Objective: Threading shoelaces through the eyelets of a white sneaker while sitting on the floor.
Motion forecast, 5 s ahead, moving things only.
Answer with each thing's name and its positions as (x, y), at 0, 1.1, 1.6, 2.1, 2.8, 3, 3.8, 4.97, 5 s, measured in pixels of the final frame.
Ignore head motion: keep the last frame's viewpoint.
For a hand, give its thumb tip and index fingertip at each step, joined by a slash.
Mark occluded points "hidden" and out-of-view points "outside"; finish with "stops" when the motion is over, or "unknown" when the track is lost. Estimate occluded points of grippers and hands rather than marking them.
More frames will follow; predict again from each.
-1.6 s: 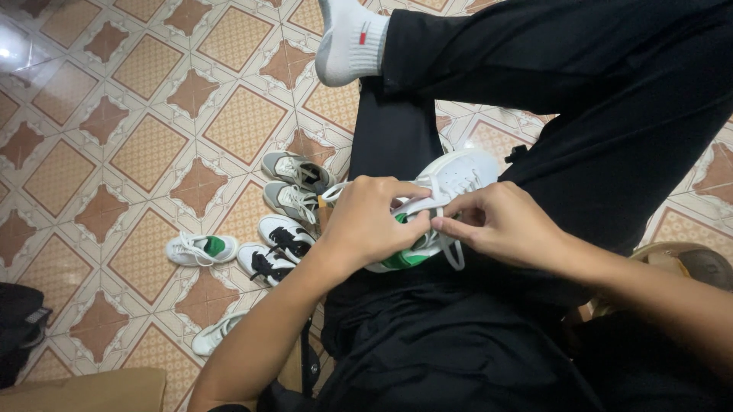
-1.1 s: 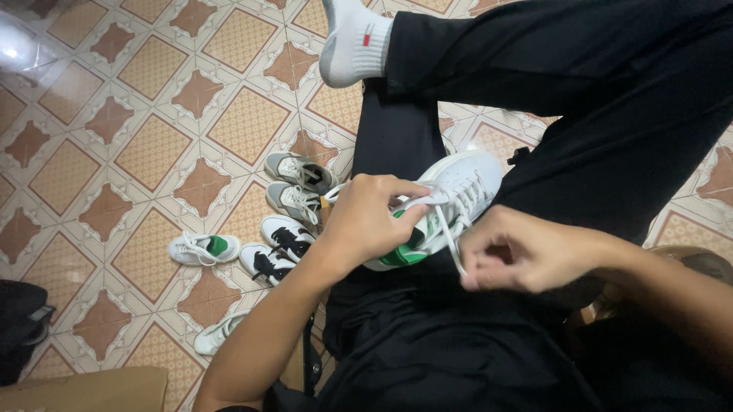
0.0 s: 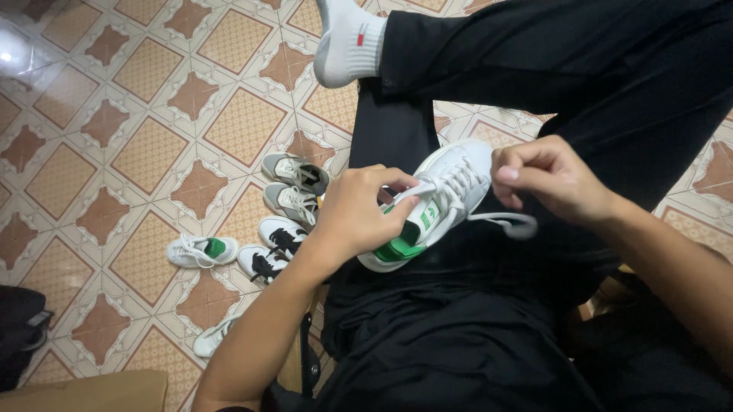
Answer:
white sneaker with green heel: (431, 206) (429, 207) (431, 209) (433, 209) (434, 210) (436, 210) (443, 214) (452, 212) (451, 212)
white shoelace: (486, 215) (474, 223) (460, 297) (453, 286) (452, 287) (453, 287) stops
left hand: (409, 203)/(412, 189) (419, 208)/(419, 193) (421, 207)/(417, 194) (418, 215)/(421, 204) (423, 213)/(423, 202) (423, 213)/(423, 201) (425, 224)/(427, 217) (423, 226)/(425, 226) (423, 225)/(425, 226)
right hand: (502, 174)/(522, 199) (467, 268)/(497, 265) (568, 406)/(551, 407) (455, 206)/(461, 185) (462, 197)/(465, 198) (460, 191)/(464, 194) (463, 191)/(458, 182) (461, 214)/(479, 232) (457, 216)/(477, 233)

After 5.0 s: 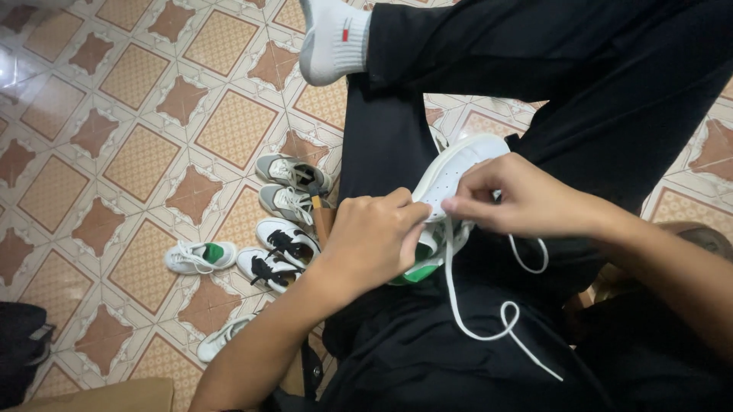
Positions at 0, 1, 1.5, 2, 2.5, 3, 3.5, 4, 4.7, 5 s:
white sneaker with green heel: (444, 206) (452, 201) (452, 201) (452, 202) (453, 203) (451, 204) (455, 203) (435, 201) stops
white shoelace: (451, 286) (462, 253) (478, 222) (473, 238) (524, 167) (564, 139) (583, 188) (559, 158) (486, 204) (485, 203)
left hand: (416, 220)/(419, 221) (416, 232)/(427, 211) (415, 230)/(423, 214) (418, 231)/(427, 214) (419, 230)/(424, 219) (417, 232)/(420, 222) (435, 256)/(469, 233) (414, 206)/(437, 199) (412, 201)/(432, 192) (408, 199)/(431, 190)
right hand: (450, 209)/(471, 226) (476, 207)/(483, 231) (480, 195)/(507, 233) (460, 215)/(470, 219) (629, 105)/(609, 133) (718, 36)/(690, 55) (722, 115)/(696, 102) (717, 70)/(704, 69) (460, 200)/(460, 177) (459, 214)/(460, 200)

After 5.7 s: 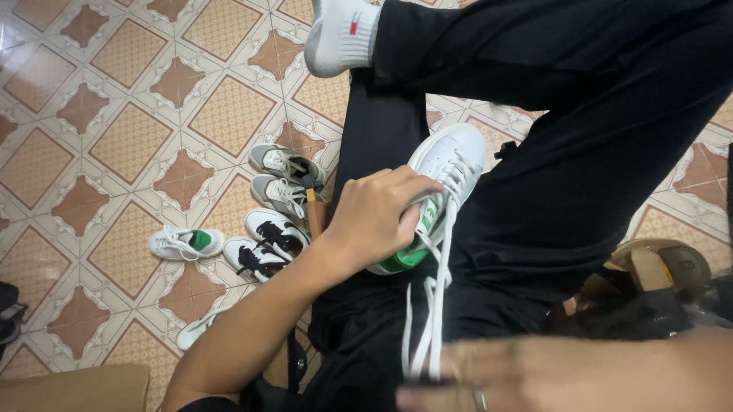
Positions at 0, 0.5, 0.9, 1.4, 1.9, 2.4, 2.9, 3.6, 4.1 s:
white sneaker with green heel: (433, 199) (438, 200) (435, 202) (435, 200) (434, 199) (443, 213) (475, 201) (471, 201) (461, 201)
white shoelace: (438, 286) (426, 298) (426, 300) (422, 293) (416, 284) (390, 273) (393, 237) (409, 234) (411, 226)
left hand: (411, 204)/(434, 189) (418, 211)/(450, 197) (412, 216)/(456, 217) (414, 214)/(425, 234) (412, 212)/(416, 229) (399, 200)/(410, 222) (467, 145)/(467, 158) (472, 150)/(464, 158) (456, 169)/(453, 163)
right hand: outside (486, 230)/(461, 226) (467, 221)/(471, 199) (464, 213)/(466, 211) (472, 204)/(466, 191) (464, 230)/(483, 210) (467, 195)/(495, 192) (471, 214)/(482, 203) (486, 182)/(473, 154)

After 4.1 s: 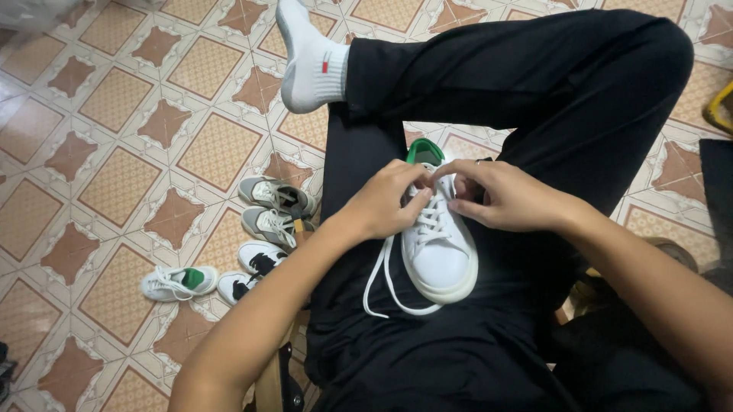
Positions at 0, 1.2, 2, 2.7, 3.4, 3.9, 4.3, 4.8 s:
white sneaker with green heel: (436, 224) (437, 231) (438, 243) (444, 242) (465, 252) (457, 250) (463, 267) (447, 219)
white shoelace: (392, 252) (391, 246) (388, 249) (416, 181) (423, 141) (446, 207) (464, 229) (452, 192)
left hand: (428, 194)/(426, 189) (411, 196)/(434, 182) (422, 210)/(421, 202) (426, 207)/(421, 184) (343, 66)/(340, 47) (431, 227)/(438, 213) (445, 235)/(446, 222) (439, 189)/(440, 178)
right hand: (458, 205)/(444, 180) (427, 213)/(437, 211) (439, 233)/(448, 236) (428, 241)/(443, 238) (446, 239)/(463, 240) (443, 247)/(460, 253) (463, 260)/(488, 273) (442, 223)/(474, 234)

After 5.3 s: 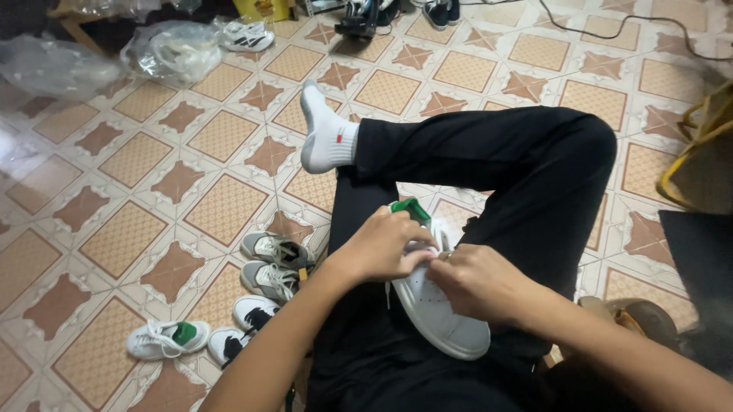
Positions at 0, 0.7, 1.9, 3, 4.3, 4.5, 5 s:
white shoelace: (442, 250) (445, 253) (441, 253) (438, 292) (456, 297) (454, 294) (461, 301)
left hand: (428, 258)/(429, 247) (425, 265)/(421, 256) (427, 262)/(424, 256) (430, 262)/(428, 253) (431, 267)/(422, 263) (431, 268)/(423, 265) (446, 281)/(447, 266)
right hand: (437, 272)/(440, 279) (448, 285)/(447, 286) (444, 272)/(454, 275) (423, 287)/(448, 288) (444, 277)/(453, 283) (464, 263)/(460, 262) (459, 282)/(460, 277)

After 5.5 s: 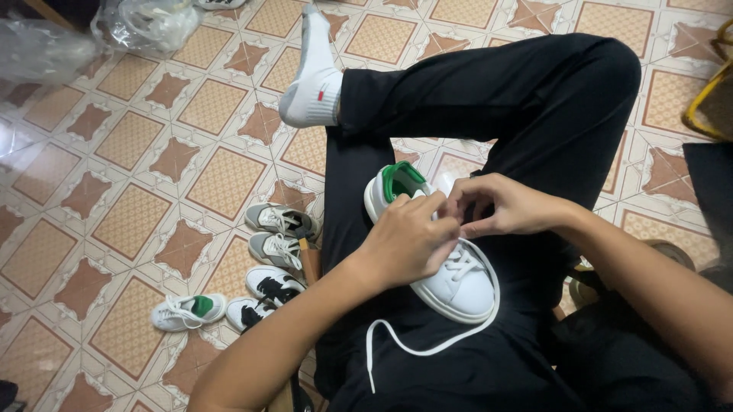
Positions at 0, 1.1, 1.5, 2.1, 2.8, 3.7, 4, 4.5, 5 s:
white sneaker with green heel: (438, 245) (437, 246) (439, 249) (459, 246) (443, 243) (435, 247) (428, 246) (434, 238) (425, 238)
white shoelace: (460, 254) (421, 247) (424, 246) (434, 232) (405, 259) (451, 245) (448, 261) (443, 238) (432, 251)
left hand: (447, 237)/(449, 232) (418, 222)/(406, 228) (432, 238)/(419, 214) (434, 232)/(403, 223) (423, 234)/(397, 215) (415, 241)/(422, 233) (414, 236)/(408, 236) (397, 222)/(399, 228) (397, 232)/(403, 228)
right hand: (460, 236)/(455, 222) (453, 247)/(450, 241) (459, 243)/(458, 243) (482, 224)/(503, 220) (456, 219)/(479, 224) (470, 185)/(472, 181) (447, 223)/(442, 215) (479, 155)/(477, 169) (441, 224)/(440, 220)

